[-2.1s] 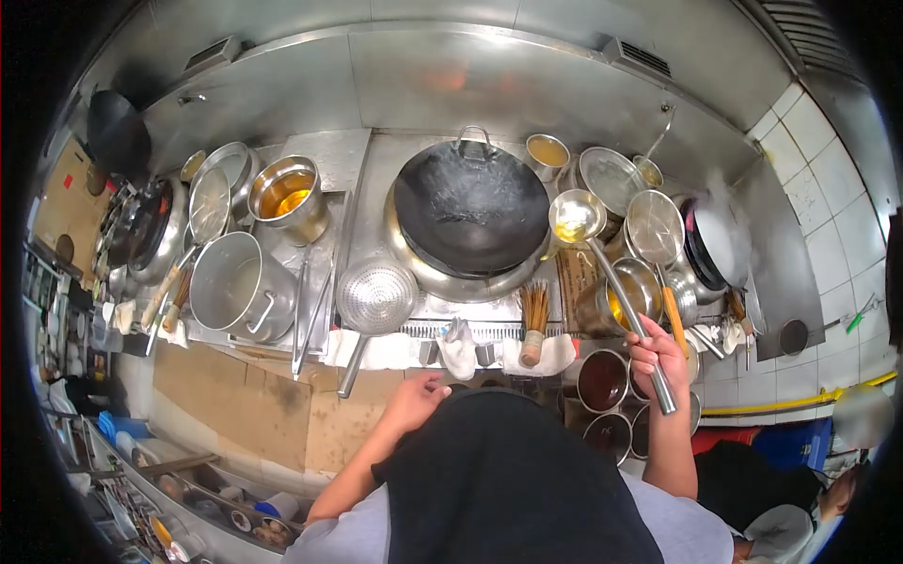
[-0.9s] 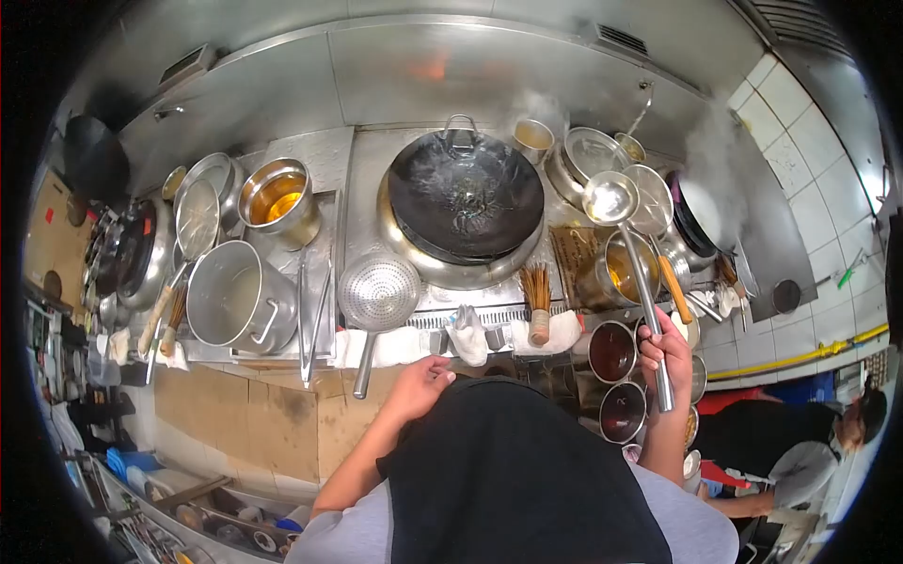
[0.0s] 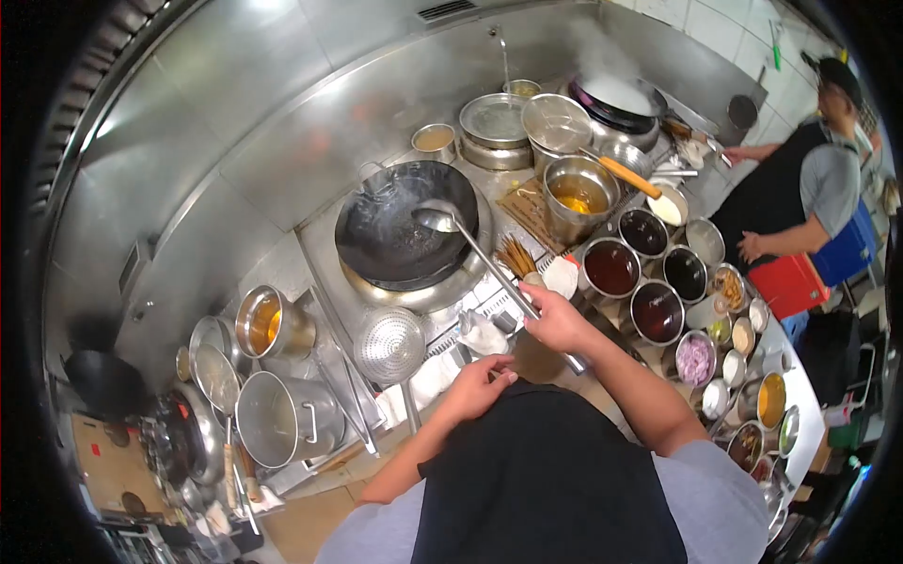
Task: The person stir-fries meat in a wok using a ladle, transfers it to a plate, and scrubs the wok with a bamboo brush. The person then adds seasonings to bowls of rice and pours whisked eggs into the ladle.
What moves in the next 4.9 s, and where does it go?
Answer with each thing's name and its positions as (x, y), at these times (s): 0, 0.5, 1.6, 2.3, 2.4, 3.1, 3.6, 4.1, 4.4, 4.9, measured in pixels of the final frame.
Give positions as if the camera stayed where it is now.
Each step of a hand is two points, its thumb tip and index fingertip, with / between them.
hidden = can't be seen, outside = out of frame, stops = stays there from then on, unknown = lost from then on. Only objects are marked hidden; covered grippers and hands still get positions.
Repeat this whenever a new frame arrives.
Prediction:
long-handled steel ladle: (488, 264) (628, 383) outside (713, 561) (723, 559) outside (713, 559) (735, 530) (737, 526) (744, 523)
steel bowl of rice with diced red meat: hidden hidden outside outside outside (697, 502) stops
steel pot of whisked eggs: (768, 400) (768, 400) (768, 400) (768, 400) (768, 400) (768, 400) (768, 400) (768, 400) (772, 403) (800, 395)
left hand: (513, 376)/(511, 360) (586, 458)/(594, 448) outside outside outside (685, 486)/(686, 482) (710, 405)/(706, 413) (766, 398)/(758, 396) (759, 397)/(758, 397) (783, 387)/(782, 382)
right hand: (523, 319)/(518, 285) (639, 456)/(622, 423) outside outside outside outside outside/(697, 557) outside/(697, 556) outside/(702, 554) outside/(716, 549)

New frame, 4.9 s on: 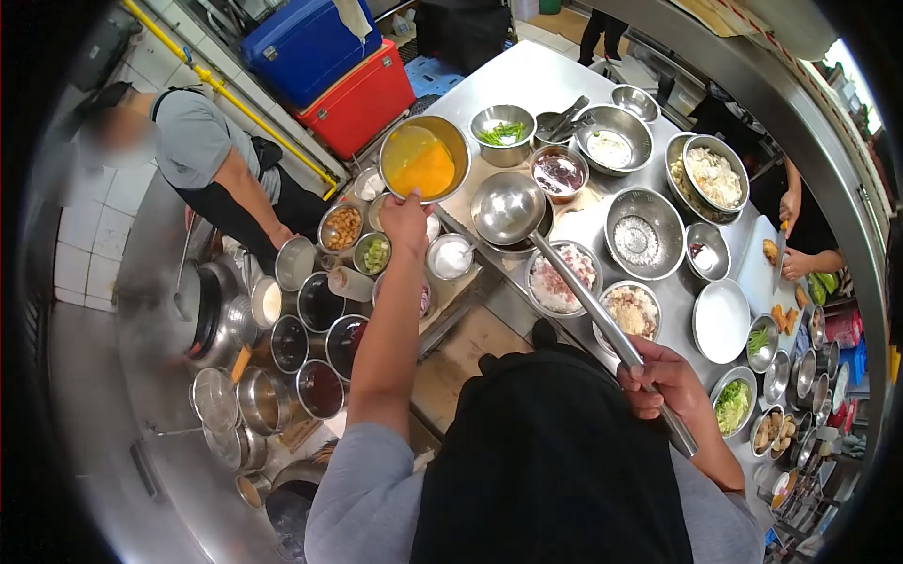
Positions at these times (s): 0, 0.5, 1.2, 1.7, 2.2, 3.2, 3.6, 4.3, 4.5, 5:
long-handled steel ladle: (581, 293) (565, 278) (564, 284) (560, 299) (553, 323) (472, 429) (365, 561) outside outside outside
steel pot of whisked eggs: (425, 161) (419, 158) (422, 155) (418, 154) (420, 169) (454, 180) (454, 180) (454, 180) hidden hidden
left hand: (416, 188)/(411, 188) (412, 189)/(409, 195) (417, 190)/(404, 180) (412, 189)/(407, 186) (419, 189)/(420, 186) (467, 480)/(467, 476) outside outside outside outside
right hand: (640, 376)/(612, 337) (631, 345)/(597, 315) (626, 349)/(603, 328) (620, 359)/(585, 335) (625, 397)/(587, 365) (591, 445)/(539, 427) (380, 543)/(379, 552) outside outside outside

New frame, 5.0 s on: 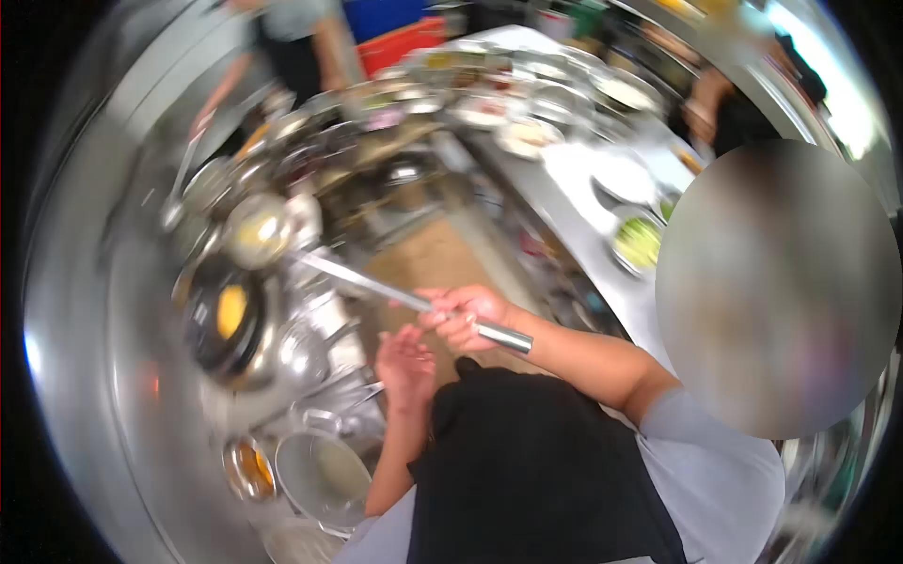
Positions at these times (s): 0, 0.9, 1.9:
long-handled steel ladle: (370, 285) (750, 501) (733, 484)
left hand: (383, 333)/(407, 329) (718, 441)/(715, 438) (700, 393)/(687, 358)
right hand: (439, 303)/(402, 300) outside/(723, 537) (698, 535)/(716, 516)

